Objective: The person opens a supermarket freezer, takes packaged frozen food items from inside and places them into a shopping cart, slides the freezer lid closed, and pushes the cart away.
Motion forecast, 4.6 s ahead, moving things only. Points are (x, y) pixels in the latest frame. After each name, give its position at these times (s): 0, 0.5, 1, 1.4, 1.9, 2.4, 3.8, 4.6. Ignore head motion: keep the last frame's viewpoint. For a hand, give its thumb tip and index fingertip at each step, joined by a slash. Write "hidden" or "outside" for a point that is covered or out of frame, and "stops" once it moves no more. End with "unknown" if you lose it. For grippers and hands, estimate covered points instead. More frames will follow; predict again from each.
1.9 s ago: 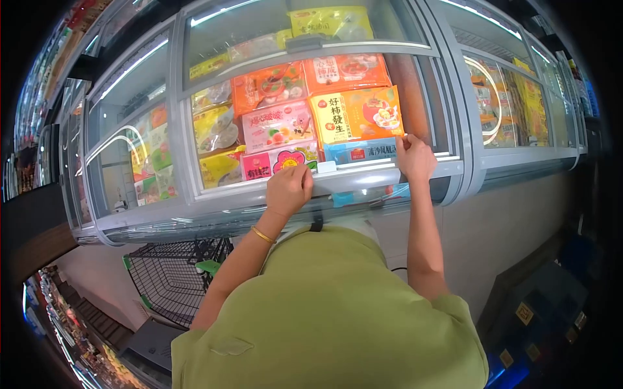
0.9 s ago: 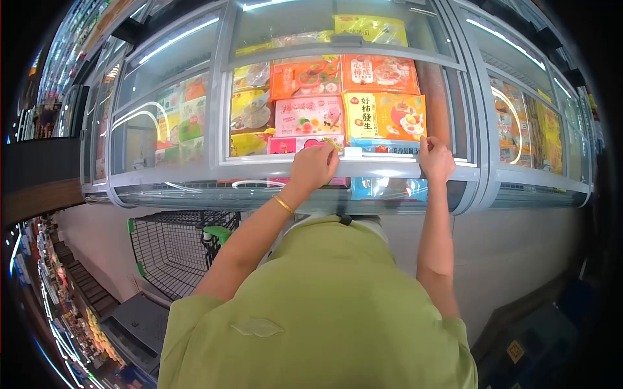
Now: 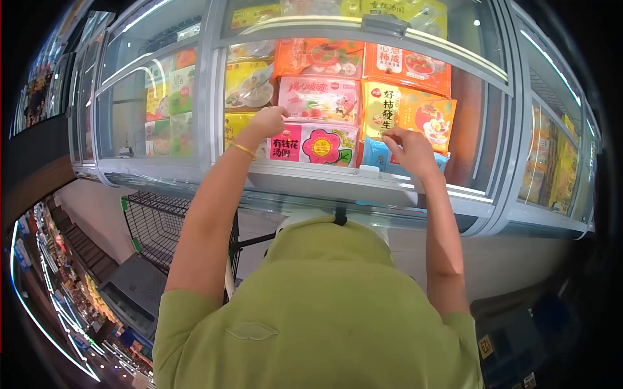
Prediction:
black wire shopping cart with green trim: (170, 231) (170, 231) (170, 231) (170, 231) (170, 231) (170, 231) (163, 272) (208, 308)
pink tangyuan pack with flower print: (312, 145) (307, 150) (304, 105) (142, 275) (139, 284) (194, 265) (221, 365) (221, 365)
left hand: (285, 122)/(287, 115) (283, 142)/(284, 130) (265, 102)/(265, 87) (136, 199)/(116, 160) (158, 266)/(165, 260) (203, 271)/(210, 270) (200, 237)/(203, 237) (236, 298)/(237, 307)
right hand: (389, 138)/(390, 137) (334, 143)/(336, 128) (345, 125)/(345, 110) (299, 130)/(300, 108) (142, 251)/(140, 235) (189, 248)/(193, 241) (220, 289)/(224, 267) (223, 255)/(214, 244)

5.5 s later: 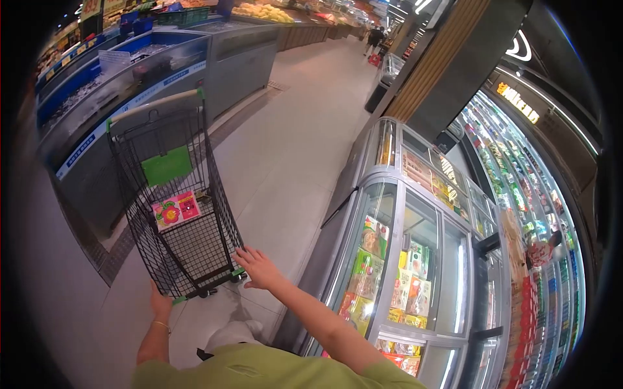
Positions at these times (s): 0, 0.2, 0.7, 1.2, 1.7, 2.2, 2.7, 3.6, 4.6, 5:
black wire shopping cart with green trim: (178, 209) (180, 208) (194, 213) (229, 214) (271, 216) (298, 220) (298, 218) (297, 217) (303, 216) (303, 216)
left hand: (167, 297)/(151, 278) (178, 300)/(159, 282) (196, 309)/(181, 290) (191, 299)/(184, 279) (213, 287)/(211, 267) (229, 281)/(230, 262) (232, 284)/(232, 265) (244, 273)/(234, 253) (249, 259)/(238, 236) (334, 303)/(348, 287)
right hand: (250, 285)/(238, 255) (251, 295)/(241, 270) (261, 291)/(263, 283) (265, 307)/(266, 304) (285, 312)/(286, 310) (294, 317)/(296, 314) (298, 318)/(299, 314) (293, 352)/(295, 350) (313, 347)/(314, 345) (348, 367)/(350, 365)

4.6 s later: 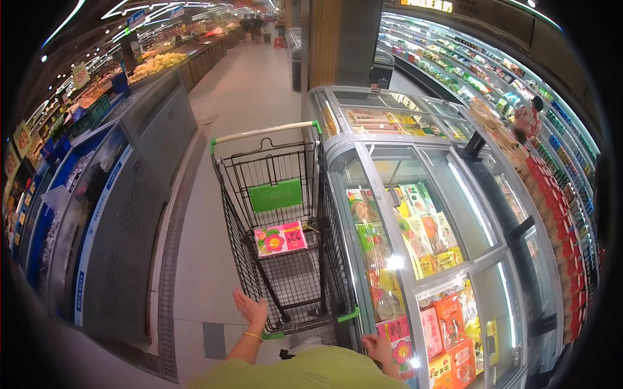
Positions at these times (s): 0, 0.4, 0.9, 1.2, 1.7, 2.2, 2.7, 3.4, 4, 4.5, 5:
pink tangyuan pack with flower print: (397, 341) (397, 341) (397, 341) (400, 347) (396, 349) (474, 346) (437, 325) (340, 278) (304, 288) (287, 257) (306, 266)
left hand: (263, 300)/(242, 288) (355, 299)/(358, 280) (439, 321)/(443, 317) (421, 330)/(423, 331) (418, 332)/(419, 333) (484, 312)/(488, 298) (430, 310)/(427, 310) (302, 275)/(305, 271) (277, 300)/(273, 297) (272, 268)/(265, 262) (310, 287)/(306, 289)
right hand: (364, 342)/(365, 339) (404, 344)/(405, 341) (445, 367)/(445, 368) (425, 354)/(424, 354) (413, 357)/(415, 355) (484, 361)/(487, 359) (466, 350)/(458, 340) (372, 278)/(369, 274) (325, 275)/(327, 271) (313, 266)/(317, 258) (343, 304)/(342, 303)

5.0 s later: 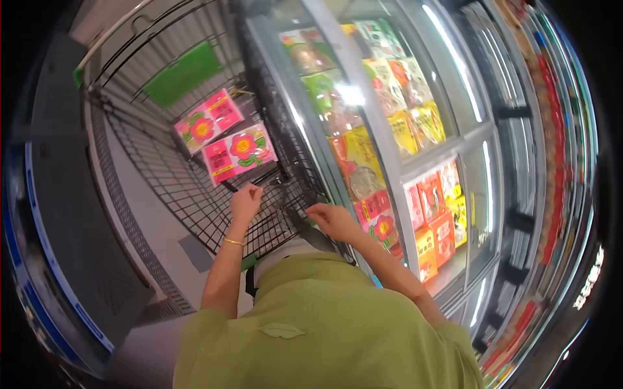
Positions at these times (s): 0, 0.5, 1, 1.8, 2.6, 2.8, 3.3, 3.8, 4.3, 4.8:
pink tangyuan pack with flower print: (377, 220) (377, 220) (377, 220) (379, 225) (476, 240) (467, 247) (403, 209) stops
left hand: (263, 191)/(259, 192) (431, 221)/(427, 218) (387, 213)/(386, 209) (391, 210)/(391, 206) (492, 216)/(494, 204) (476, 224)/(469, 217) (382, 193)/(372, 190) (361, 202)/(358, 203) (365, 199)/(363, 197) (355, 197)/(356, 202)
right hand: (313, 216)/(311, 212) (439, 251)/(436, 244) (398, 244)/(399, 237) (393, 231)/(398, 221) (474, 265)/(474, 254) (484, 266)/(482, 254) (430, 230)/(426, 224) stops

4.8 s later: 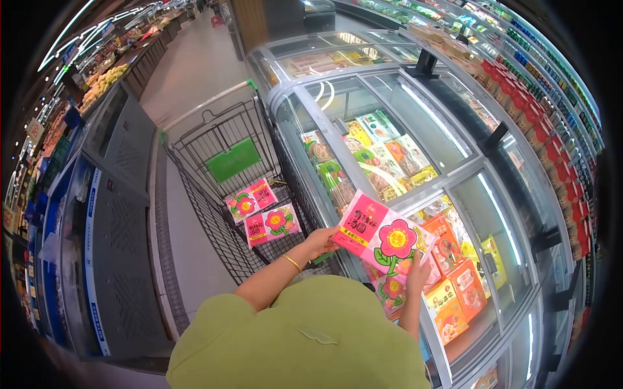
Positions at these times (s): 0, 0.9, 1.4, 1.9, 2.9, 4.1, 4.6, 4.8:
pink tangyuan pack with flower print: (386, 236) (382, 241) (360, 224) (280, 222) (254, 209) stops
left hand: (340, 227)/(344, 234) (347, 237)/(351, 244) (321, 232)/(327, 236) (249, 239)/(254, 237) (306, 230)/(305, 236) (393, 272)/(392, 268) stops
right hand: (419, 252)/(419, 249) (418, 251)/(416, 250) (396, 228)/(395, 225) (294, 202)/(295, 200) (329, 255)/(330, 252) (391, 283)/(401, 275) (399, 278)/(403, 276) (403, 276)/(407, 273)

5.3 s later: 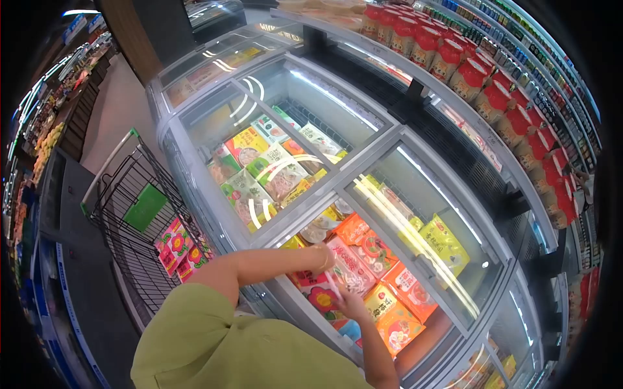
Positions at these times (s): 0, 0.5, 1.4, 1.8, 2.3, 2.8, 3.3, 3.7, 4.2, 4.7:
pink tangyuan pack with flower print: (319, 287) (298, 296) (277, 276) (279, 276) (268, 268) (203, 266) (197, 266) (179, 250) stops
left hand: (313, 279)/(321, 268) (257, 271)/(268, 268) (227, 250)/(241, 260) (228, 250)/(242, 260) (216, 268)/(224, 265) (158, 272)/(158, 265) (171, 287)/(175, 286) (168, 273)/(166, 281) (183, 265)/(187, 273) (293, 271)/(298, 269)
right hand: (335, 301)/(339, 293) (339, 295)/(347, 286) (310, 295)/(313, 304) (310, 295)/(310, 301) (283, 301)/(286, 297) (198, 280)/(197, 270) (188, 252)/(192, 247) (181, 255)/(183, 253) (199, 286)/(202, 283) (351, 313)/(353, 307)

